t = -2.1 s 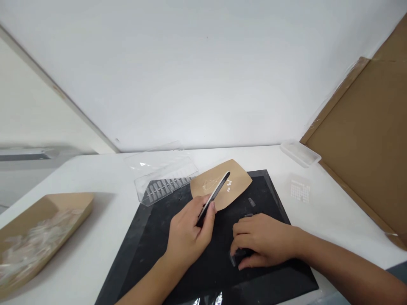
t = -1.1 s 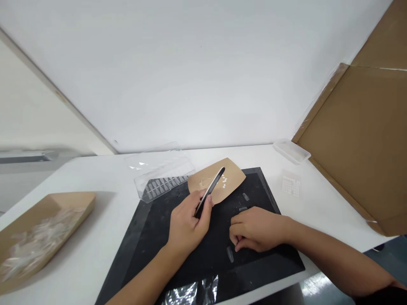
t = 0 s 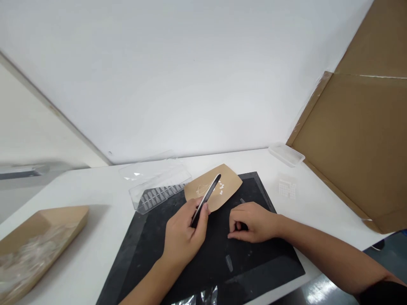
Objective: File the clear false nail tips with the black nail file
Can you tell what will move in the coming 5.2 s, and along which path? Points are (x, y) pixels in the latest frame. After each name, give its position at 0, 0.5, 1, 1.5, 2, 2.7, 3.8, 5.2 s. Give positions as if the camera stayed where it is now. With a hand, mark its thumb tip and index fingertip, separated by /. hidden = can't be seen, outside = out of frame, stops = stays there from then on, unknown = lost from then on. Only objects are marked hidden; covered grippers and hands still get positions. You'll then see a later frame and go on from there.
left hand: (205, 206)/(208, 208) (205, 206)/(208, 208) (205, 206)/(209, 208) (205, 206)/(209, 209) (205, 206)/(209, 208) (206, 206)/(209, 209) (204, 205)/(207, 208) (209, 218)/(213, 210)
right hand: (230, 240)/(234, 235) (231, 245)/(236, 240) (234, 229)/(239, 227) (236, 222)/(240, 220) (237, 214)/(241, 214) (238, 206)/(241, 201) (245, 191)/(247, 190) (247, 190)/(251, 191)

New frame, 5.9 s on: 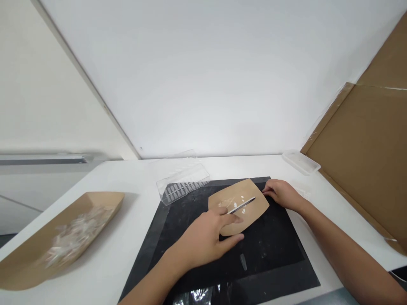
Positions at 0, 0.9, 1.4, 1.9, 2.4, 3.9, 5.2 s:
black nail file: (238, 208) (237, 197) (246, 202) (245, 203) (242, 200) (237, 198) (238, 196)
clear false nail tip: (263, 192) (250, 200) (254, 196) (252, 196) (247, 197) (241, 194) (242, 190)
left hand: (238, 236)/(241, 222) (234, 208)/(241, 201) (239, 214)/(246, 208) (239, 216)/(242, 214) (238, 213)/(242, 216) (235, 208)/(239, 216) (234, 209)/(237, 217)
right hand: (265, 191)/(266, 194) (254, 197)/(255, 203) (256, 193)/(257, 201) (257, 194)/(256, 200) (251, 196)/(251, 204) (244, 192)/(248, 203) (246, 191)/(250, 203)

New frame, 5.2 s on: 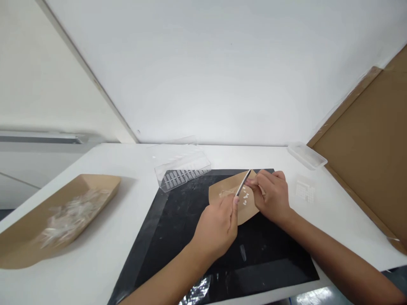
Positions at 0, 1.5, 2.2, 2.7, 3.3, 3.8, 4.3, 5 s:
black nail file: (240, 188) (241, 191) (240, 190) (239, 189) (239, 191) (239, 192) (238, 190) (231, 186)
clear false nail tip: (246, 182) (241, 194) (242, 190) (241, 190) (240, 194) (241, 193) (241, 193) (267, 173)
left hand: (237, 201)/(239, 209) (238, 201)/(239, 212) (237, 201)/(237, 214) (236, 200)/(237, 213) (237, 200)/(237, 212) (238, 201)/(237, 215) (238, 200)/(240, 212) (229, 195)/(232, 202)
right hand: (250, 183)/(253, 196) (246, 190)/(250, 200) (246, 188)/(250, 198) (246, 187)/(248, 197) (245, 187)/(250, 197) (247, 185)/(252, 195) (247, 186)/(251, 196) (268, 175)/(272, 178)

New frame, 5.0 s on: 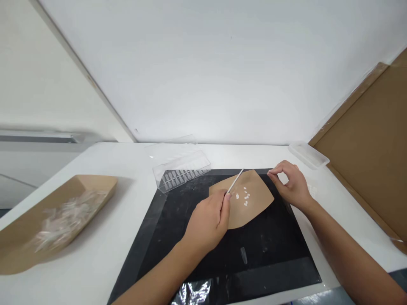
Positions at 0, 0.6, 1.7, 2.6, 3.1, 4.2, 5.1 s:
clear false nail tip: (268, 173) (266, 176) (270, 182) stops
clear false nail tip: (244, 255) (244, 255) (244, 255) (246, 262) (247, 266) hidden hidden
left hand: (229, 196)/(232, 203) (230, 202)/(233, 196) (237, 207)/(228, 192) (230, 199)/(224, 193) (231, 200)/(226, 193) (230, 200)/(226, 200) (229, 201)/(227, 203)
right hand: (269, 175)/(273, 178) (270, 178)/(265, 177) (277, 190)/(272, 189) (248, 265)/(251, 254) (252, 279)/(249, 269) (239, 280)/(248, 272) (239, 296)/(246, 285)

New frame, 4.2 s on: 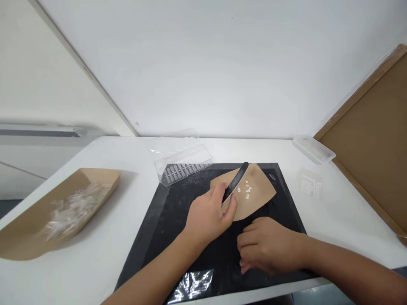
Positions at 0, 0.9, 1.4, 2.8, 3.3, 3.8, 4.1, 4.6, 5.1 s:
black nail file: (235, 182) (236, 184) (235, 184) (230, 178) (244, 184) (245, 189) (245, 189) (247, 190) (249, 190)
clear false nail tip: hidden hidden (244, 226) (240, 232) (245, 218) (247, 217) (247, 216) (250, 194) (252, 194)
left hand: (231, 194)/(228, 194) (230, 195)/(228, 196) (231, 193)/(231, 195) (226, 189)/(224, 178) (235, 198)/(239, 190) (237, 199)/(243, 189) (237, 199)/(243, 190) (239, 201)/(246, 191) (239, 202)/(246, 196)
right hand: (240, 272)/(249, 264) (240, 286)/(247, 276) (249, 235)/(253, 235) (244, 238)/(246, 239) (248, 221)/(253, 222) (248, 218)/(254, 212) (248, 216)/(253, 213) (255, 200)/(250, 193) (255, 198)/(253, 192)

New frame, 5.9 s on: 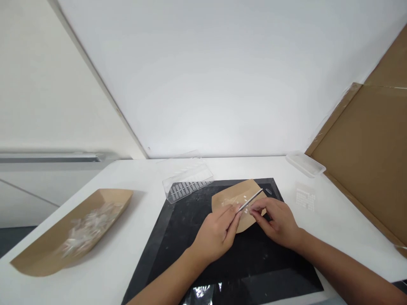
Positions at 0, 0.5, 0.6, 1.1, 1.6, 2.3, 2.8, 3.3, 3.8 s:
clear false nail tip: (250, 208) (250, 207) (251, 206) (248, 208) (249, 206) (252, 205) (257, 201) (261, 195) (256, 200)
left hand: (239, 216)/(248, 205) (240, 215)/(249, 206) (240, 216)/(248, 208) (239, 215)/(247, 205) (238, 215)/(246, 204) (240, 216)/(246, 210) (241, 217)/(246, 220) (243, 217)/(244, 229) (243, 218)/(246, 226)
right hand: (253, 213)/(251, 210) (254, 209)/(252, 207) (254, 209)/(251, 206) (254, 211)/(251, 209) (254, 210)/(249, 209) (256, 206)/(252, 205) (257, 200)/(257, 203) (262, 196)/(262, 200) (261, 198)/(261, 204)

